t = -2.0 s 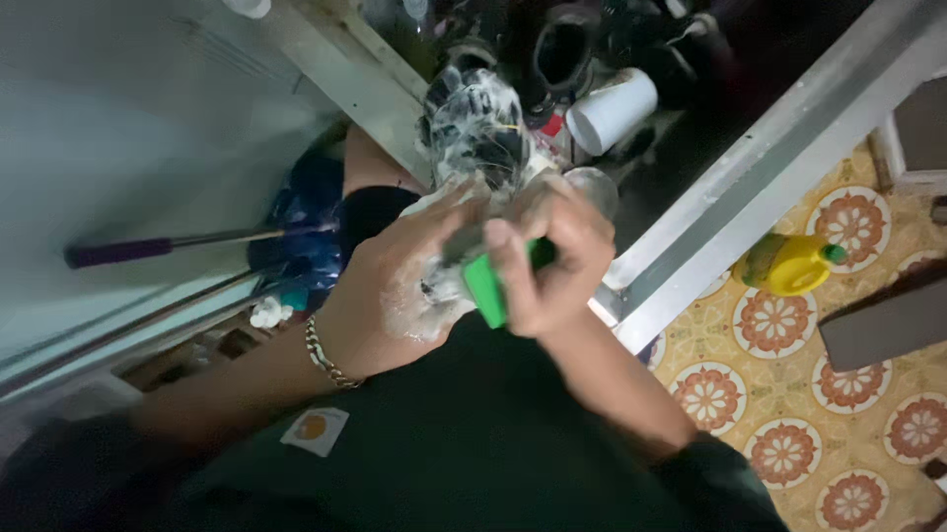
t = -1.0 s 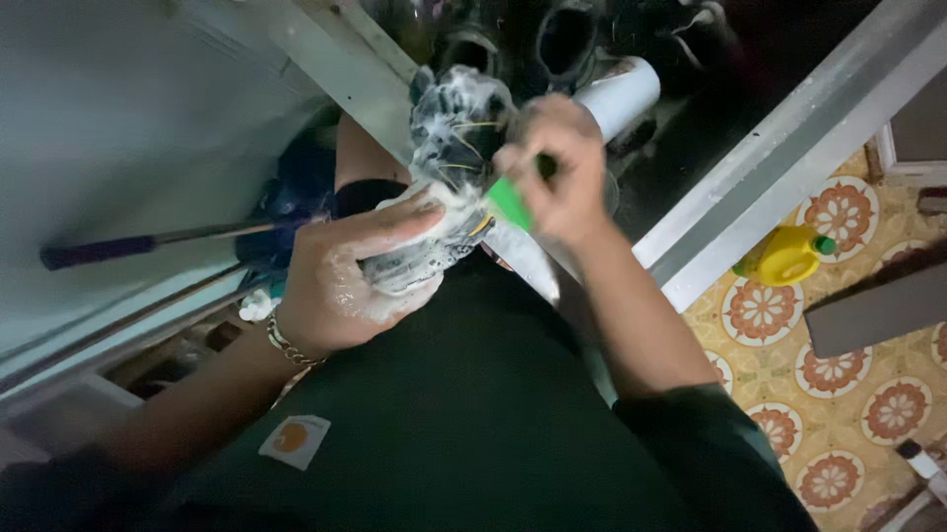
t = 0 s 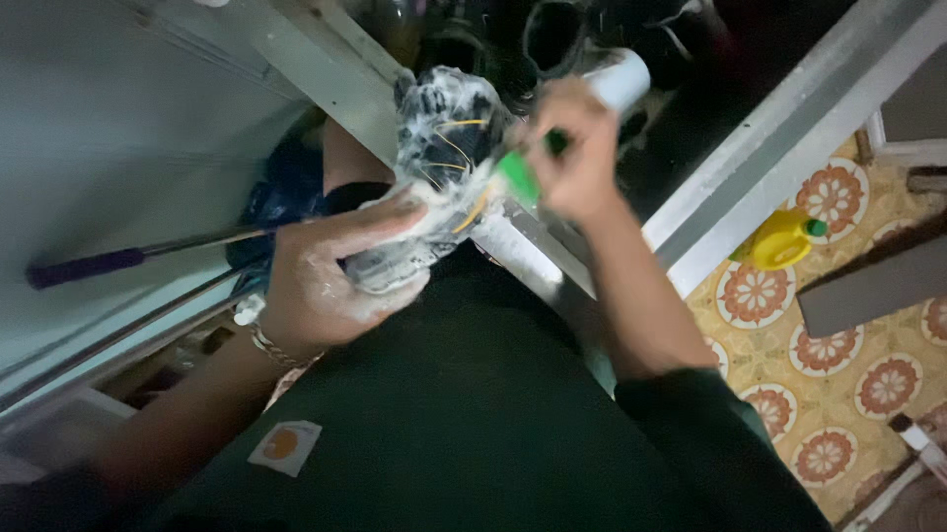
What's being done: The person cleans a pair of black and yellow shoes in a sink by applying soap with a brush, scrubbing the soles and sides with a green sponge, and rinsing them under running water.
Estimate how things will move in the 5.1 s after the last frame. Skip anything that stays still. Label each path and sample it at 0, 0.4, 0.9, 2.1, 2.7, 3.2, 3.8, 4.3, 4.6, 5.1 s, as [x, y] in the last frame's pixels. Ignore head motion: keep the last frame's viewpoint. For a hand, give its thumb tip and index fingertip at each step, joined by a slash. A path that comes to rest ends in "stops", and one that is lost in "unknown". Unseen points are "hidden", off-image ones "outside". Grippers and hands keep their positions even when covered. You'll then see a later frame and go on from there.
black and yellow shoe: [440, 180] [448, 179] [439, 178] [458, 185] [461, 191] [575, 118] [644, 25] [676, 11] [683, 46] [632, 90]
green scrub brush: [524, 170] [561, 137] [488, 196] [568, 130] [555, 147] hidden hidden [617, 151] stops
left hand: [420, 281]/[413, 209] [420, 284]/[417, 210] [427, 282]/[425, 215] [439, 288]/[431, 231] [442, 277]/[438, 230] [521, 121]/[509, 67] outside outside outside [677, 1]/outside
right hand: [523, 125]/[540, 150] [561, 88]/[590, 123] [475, 156]/[509, 179] [575, 98]/[589, 118] [581, 113]/[581, 133] [756, 87]/[650, 63] [733, 44]/[698, 34] [732, 65]/[719, 43] [705, 109]/[724, 114] [628, 122]/[661, 117]

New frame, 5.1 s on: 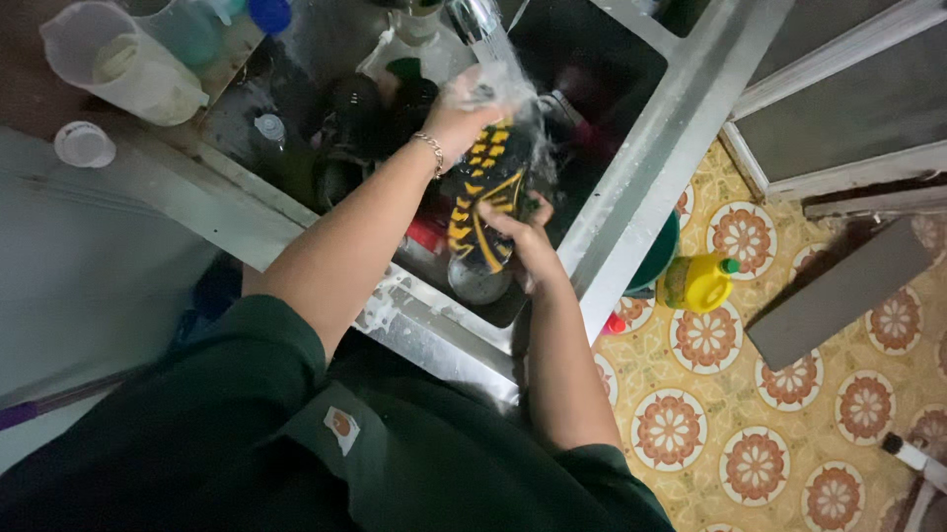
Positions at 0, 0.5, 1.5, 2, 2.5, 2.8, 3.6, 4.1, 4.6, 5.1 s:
black and yellow shoe: [493, 180] [492, 169] [543, 129] [506, 137] [517, 132] [520, 124] [540, 121] [521, 130] [533, 111] [523, 109]
left hand: [508, 110]/[480, 69] [474, 87]/[478, 89] [469, 58]/[472, 33] [450, 52]/[446, 24] [458, 119]/[464, 124] [478, 103]/[455, 95] [530, 79]/[508, 102] [521, 78]/[502, 92] [513, 154]/[515, 117] [488, 102]/[491, 98]
right hand: [485, 207]/[526, 198] [479, 187]/[495, 173] [535, 143]/[559, 146] [503, 155]/[508, 154] [521, 147]/[502, 149] [535, 114]/[505, 109] [543, 104]/[511, 109] [535, 106]/[501, 131] [590, 91]/[536, 81] [495, 154]/[555, 97]

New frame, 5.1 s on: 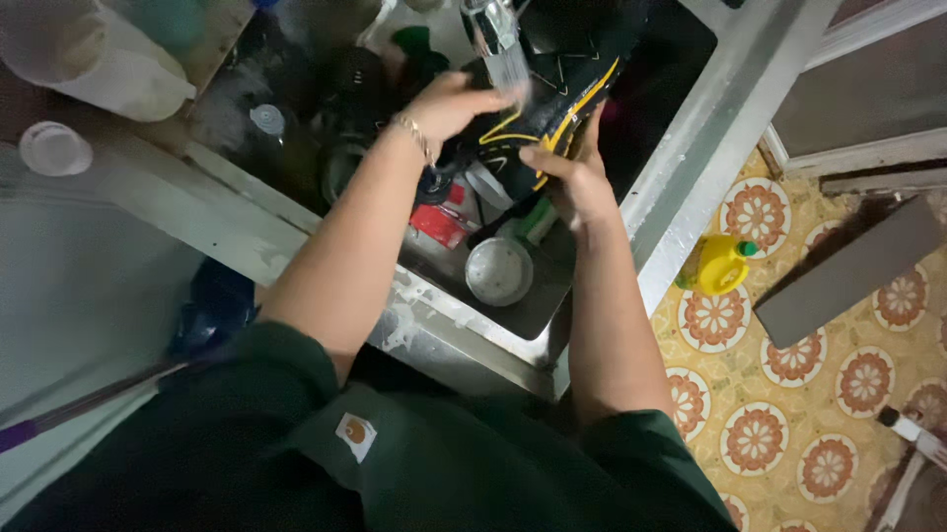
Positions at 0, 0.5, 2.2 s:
black and yellow shoe: [555, 103] [487, 168] [571, 152]
left hand: [518, 97]/[518, 88] [502, 230]/[476, 210] outside
right hand: [523, 156]/[589, 86] [543, 120]/[510, 141] [669, 140]/[647, 101]

